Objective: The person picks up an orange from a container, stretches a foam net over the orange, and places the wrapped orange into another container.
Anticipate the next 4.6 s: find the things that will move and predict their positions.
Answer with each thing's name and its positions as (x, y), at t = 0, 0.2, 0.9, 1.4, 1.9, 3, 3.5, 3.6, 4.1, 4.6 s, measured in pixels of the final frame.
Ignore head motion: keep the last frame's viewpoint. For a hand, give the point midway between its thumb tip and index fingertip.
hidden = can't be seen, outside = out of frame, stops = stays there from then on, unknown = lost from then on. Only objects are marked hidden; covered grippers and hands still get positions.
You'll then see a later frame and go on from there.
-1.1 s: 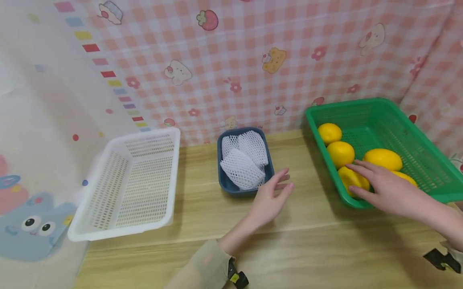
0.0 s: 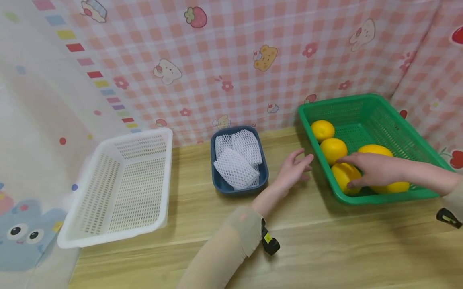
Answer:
yellow-orange citrus fruit: (347, 177) (347, 177) (345, 178) (345, 178) (342, 179) (337, 177) (308, 207) (303, 211) (290, 221) (283, 220)
left hand: (304, 151) (306, 148) (310, 143) (311, 145) (311, 147) (311, 149) stops
right hand: (335, 174) (336, 174) (333, 176) (331, 178) (329, 180) (322, 178) (295, 205) (291, 209) (279, 217) (272, 218)

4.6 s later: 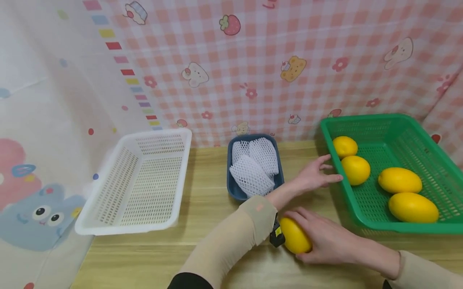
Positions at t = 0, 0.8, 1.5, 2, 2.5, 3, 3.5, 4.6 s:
yellow-orange citrus fruit: (296, 234) (283, 235) (279, 237) stops
left hand: (332, 165) (308, 156) (253, 164) (230, 171) (229, 175) stops
right hand: (285, 230) (277, 224) (268, 201) (261, 186) (255, 181) (252, 183) (252, 182) (257, 167)

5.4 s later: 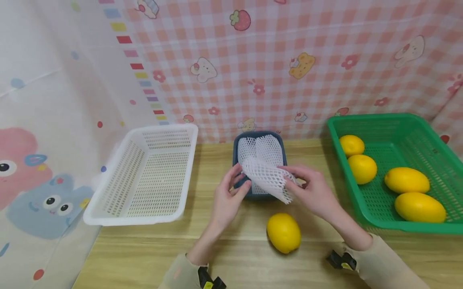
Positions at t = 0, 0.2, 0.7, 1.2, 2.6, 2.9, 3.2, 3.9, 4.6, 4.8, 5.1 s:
white foam net sleeve: (268, 178) (270, 183) (277, 192) (284, 202) (281, 206) (282, 210) (283, 217) (288, 224) (288, 229) stops
left hand: (244, 171) (247, 174) (254, 182) (262, 188) (263, 195) (265, 198) (267, 204) (269, 217) (269, 219) (268, 215) (270, 216)
right hand: (277, 174) (279, 180) (289, 187) (282, 192) (284, 193) (286, 192) (289, 199) (298, 213) (300, 215) (299, 217) (297, 220)

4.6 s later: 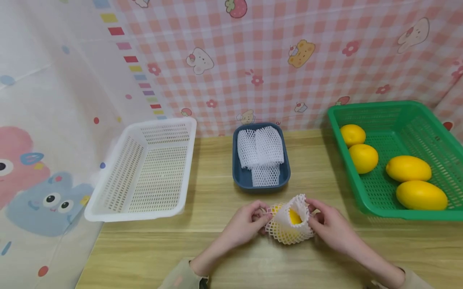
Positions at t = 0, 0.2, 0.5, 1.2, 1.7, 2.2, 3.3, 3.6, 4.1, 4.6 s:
yellow-orange citrus fruit: (288, 224) (288, 224) (286, 225) (285, 217) (284, 212) (281, 193) (285, 188) (284, 187) (286, 184) (288, 179)
white foam net sleeve: (289, 221) (290, 222) (290, 224) (289, 209) (289, 199) (285, 174) (286, 167) (285, 168) (283, 166) (285, 171)
left hand: (270, 212) (269, 208) (271, 208) (273, 210) (271, 205) (266, 187) (264, 175) (264, 177) (263, 181) (264, 186)
right hand: (301, 207) (300, 209) (298, 212) (292, 214) (286, 211) (282, 194) (283, 187) (281, 186) (283, 181) (286, 175)

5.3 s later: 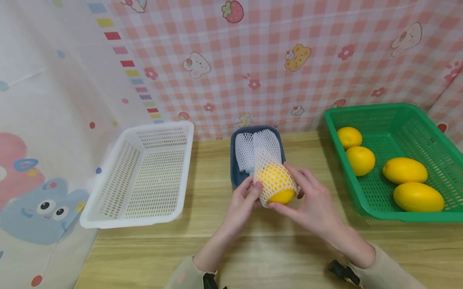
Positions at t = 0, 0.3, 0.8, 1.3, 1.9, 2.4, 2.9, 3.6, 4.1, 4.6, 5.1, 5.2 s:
yellow-orange citrus fruit: (276, 185) (272, 186) (269, 179) (267, 179) (268, 178) (263, 180) (264, 179) (254, 181) (218, 168) (173, 160) (141, 152) (138, 150)
white foam net sleeve: (273, 176) (270, 177) (269, 176) (267, 176) (269, 177) (263, 177) (264, 177) (254, 179) (218, 167) (172, 158) (140, 148) (138, 147)
left hand: (261, 176) (257, 176) (257, 174) (255, 174) (254, 174) (256, 173) (256, 175) (251, 175) (217, 166) (174, 158) (142, 148) (140, 147)
right hand: (274, 183) (275, 185) (277, 184) (277, 186) (279, 182) (272, 189) (273, 183) (263, 184) (252, 169) (209, 176) (185, 179) (182, 179)

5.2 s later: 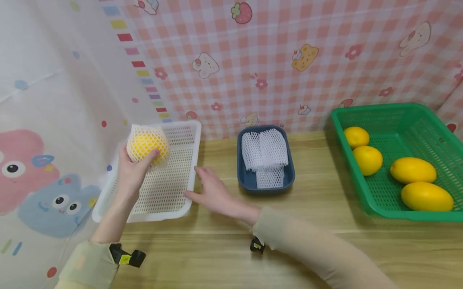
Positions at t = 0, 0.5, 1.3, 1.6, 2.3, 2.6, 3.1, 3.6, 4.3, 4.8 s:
yellow-orange citrus fruit: (148, 148) (142, 139) (148, 142) (153, 144) (157, 153) (160, 153) (162, 154) (168, 166) stops
white foam net sleeve: (148, 145) (142, 136) (149, 141) (156, 143) (160, 152) (162, 152) (164, 154) (169, 165) stops
left hand: (150, 145) (143, 134) (153, 140) (158, 145) (161, 152) (164, 149) (163, 148) (174, 134) (208, 143) (252, 148)
right hand: (190, 177) (187, 182) (187, 182) (187, 182) (188, 182) (188, 182) (191, 179) (207, 176) (273, 167) (327, 156)

